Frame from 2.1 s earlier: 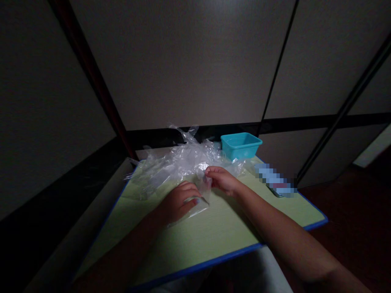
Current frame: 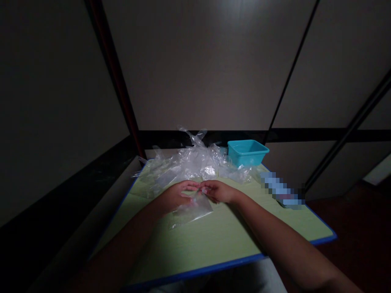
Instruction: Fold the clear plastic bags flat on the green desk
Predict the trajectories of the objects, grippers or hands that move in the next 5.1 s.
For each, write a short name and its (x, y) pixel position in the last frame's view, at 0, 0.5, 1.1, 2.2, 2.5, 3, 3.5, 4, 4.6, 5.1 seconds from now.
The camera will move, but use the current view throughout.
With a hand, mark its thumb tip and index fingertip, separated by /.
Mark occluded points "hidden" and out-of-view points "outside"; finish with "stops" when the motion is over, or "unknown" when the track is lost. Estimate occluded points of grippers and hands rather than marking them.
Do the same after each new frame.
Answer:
left hand: (197, 202)/(199, 187) (196, 199)/(195, 187) (197, 196)/(196, 187) (195, 190)/(193, 188) (194, 191)/(191, 186) (195, 205)/(193, 195) (193, 208)/(194, 195) (187, 205)/(189, 196) (177, 208)/(182, 198) (179, 205)/(178, 199)
right hand: (201, 192)/(198, 192) (203, 192)/(195, 190) (201, 193)/(196, 189) (203, 202)/(193, 193) (203, 206)/(192, 194) (200, 203)/(192, 196) (199, 190)/(196, 193) (200, 198)/(195, 193) stops

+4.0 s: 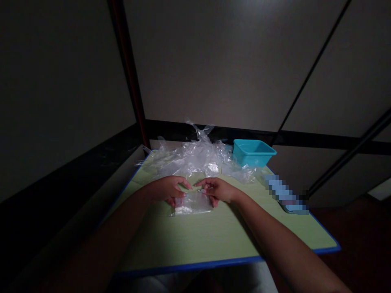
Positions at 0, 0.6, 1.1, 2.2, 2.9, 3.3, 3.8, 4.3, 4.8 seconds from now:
clear plastic bag: (193, 203) (190, 204) (189, 202) (191, 203) (190, 204) (189, 204) (190, 204) (186, 206) (185, 207)
left hand: (189, 199)/(190, 190) (179, 200)/(184, 191) (180, 198)/(180, 191) (180, 197)/(182, 193) (176, 207)/(180, 196) (177, 207)/(180, 195) (179, 206)/(180, 195) (179, 206)/(180, 194) (180, 196)/(180, 189)
right hand: (201, 193)/(196, 187) (201, 195)/(196, 189) (202, 195)/(196, 188) (202, 197)/(195, 190) (202, 203)/(194, 190) (201, 208)/(195, 190) (201, 207)/(195, 188) (192, 219)/(187, 191) (190, 228)/(184, 200)

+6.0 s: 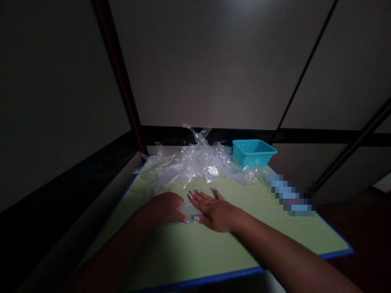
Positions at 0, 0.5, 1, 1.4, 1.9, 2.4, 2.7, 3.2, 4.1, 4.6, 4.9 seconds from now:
clear plastic bag: (192, 212) (194, 211) (197, 208) (202, 205) (197, 204) (200, 204) (198, 206) (199, 201) (200, 203) (196, 204) (198, 202)
left hand: (185, 221)/(175, 216) (186, 223)/(176, 216) (192, 204)/(183, 202) (202, 206)/(197, 205) (197, 205)/(187, 206) (199, 205)/(193, 206) (190, 214)/(185, 209) (201, 199)/(204, 187) (208, 209)/(204, 192) (192, 193)/(192, 177) (199, 206)/(199, 188)
right hand: (196, 220)/(190, 197) (207, 221)/(199, 196) (208, 217)/(203, 191) (203, 216)/(203, 188) (203, 210)/(202, 189) (203, 210)/(202, 188) (203, 212)/(202, 188) (203, 212)/(202, 188) (204, 213)/(202, 189) (202, 212)/(202, 189) (207, 207)/(206, 185)

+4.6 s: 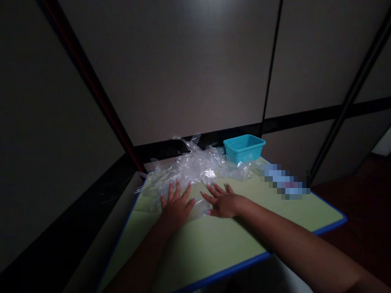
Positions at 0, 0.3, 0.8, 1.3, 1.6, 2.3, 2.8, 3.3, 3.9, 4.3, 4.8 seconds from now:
clear plastic bag: (198, 209) (200, 207) (197, 208) (197, 210) (197, 212) (198, 216) (199, 210) (206, 206) stops
left hand: (193, 199)/(191, 184) (202, 210)/(200, 193) (200, 209)/(194, 191) (213, 210)/(208, 185) (216, 211)/(216, 193) (196, 219)/(189, 201) (192, 179)/(196, 187) (207, 210)/(202, 213) (209, 210)/(205, 208) (209, 211)/(206, 204) (209, 213)/(205, 203)
right hand: (205, 215)/(202, 193) (208, 210)/(205, 189) (198, 216)/(196, 194) (202, 225)/(196, 198) (204, 230)/(193, 203) (201, 229)/(197, 196) (213, 174)/(209, 166) (219, 169)/(213, 176) (214, 174)/(209, 181) (210, 175)/(205, 186) (205, 189)/(206, 191)

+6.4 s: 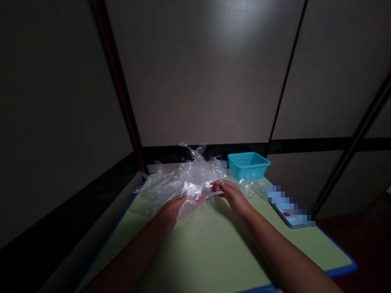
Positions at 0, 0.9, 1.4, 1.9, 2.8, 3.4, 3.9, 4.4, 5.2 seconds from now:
clear plastic bag: (195, 195) (201, 222) (206, 220) (210, 229) (201, 231) (202, 228) (203, 228) (204, 229) (207, 228)
left hand: (188, 192)/(201, 197) (202, 205)/(217, 221) (198, 201)/(198, 215) (199, 208)/(196, 215) (198, 206)/(196, 210) (200, 204)/(198, 214) (200, 205)/(198, 214) (200, 206)/(198, 215) (208, 224)/(207, 215)
right hand: (220, 182)/(213, 184) (209, 202)/(214, 205) (218, 208)/(223, 211) (218, 208)/(224, 209) (202, 244)/(199, 229) (206, 238)/(206, 227) (207, 238)/(206, 227) (208, 235)/(208, 230) (210, 225)/(210, 220)

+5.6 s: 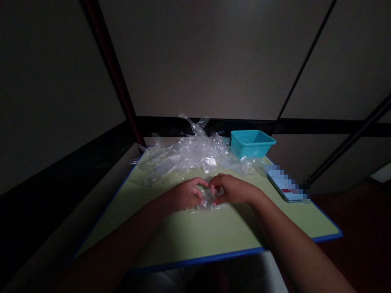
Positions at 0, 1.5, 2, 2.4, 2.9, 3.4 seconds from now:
left hand: (205, 204)/(208, 188) (207, 201)/(207, 188) (207, 202)/(207, 191) (206, 206)/(208, 192) (203, 202)/(206, 188) (204, 193)/(202, 191)
right hand: (215, 205)/(213, 196) (217, 206)/(218, 201) (219, 206)/(214, 206) (217, 206)/(216, 206) (212, 213)/(211, 199) (210, 215)/(212, 201)

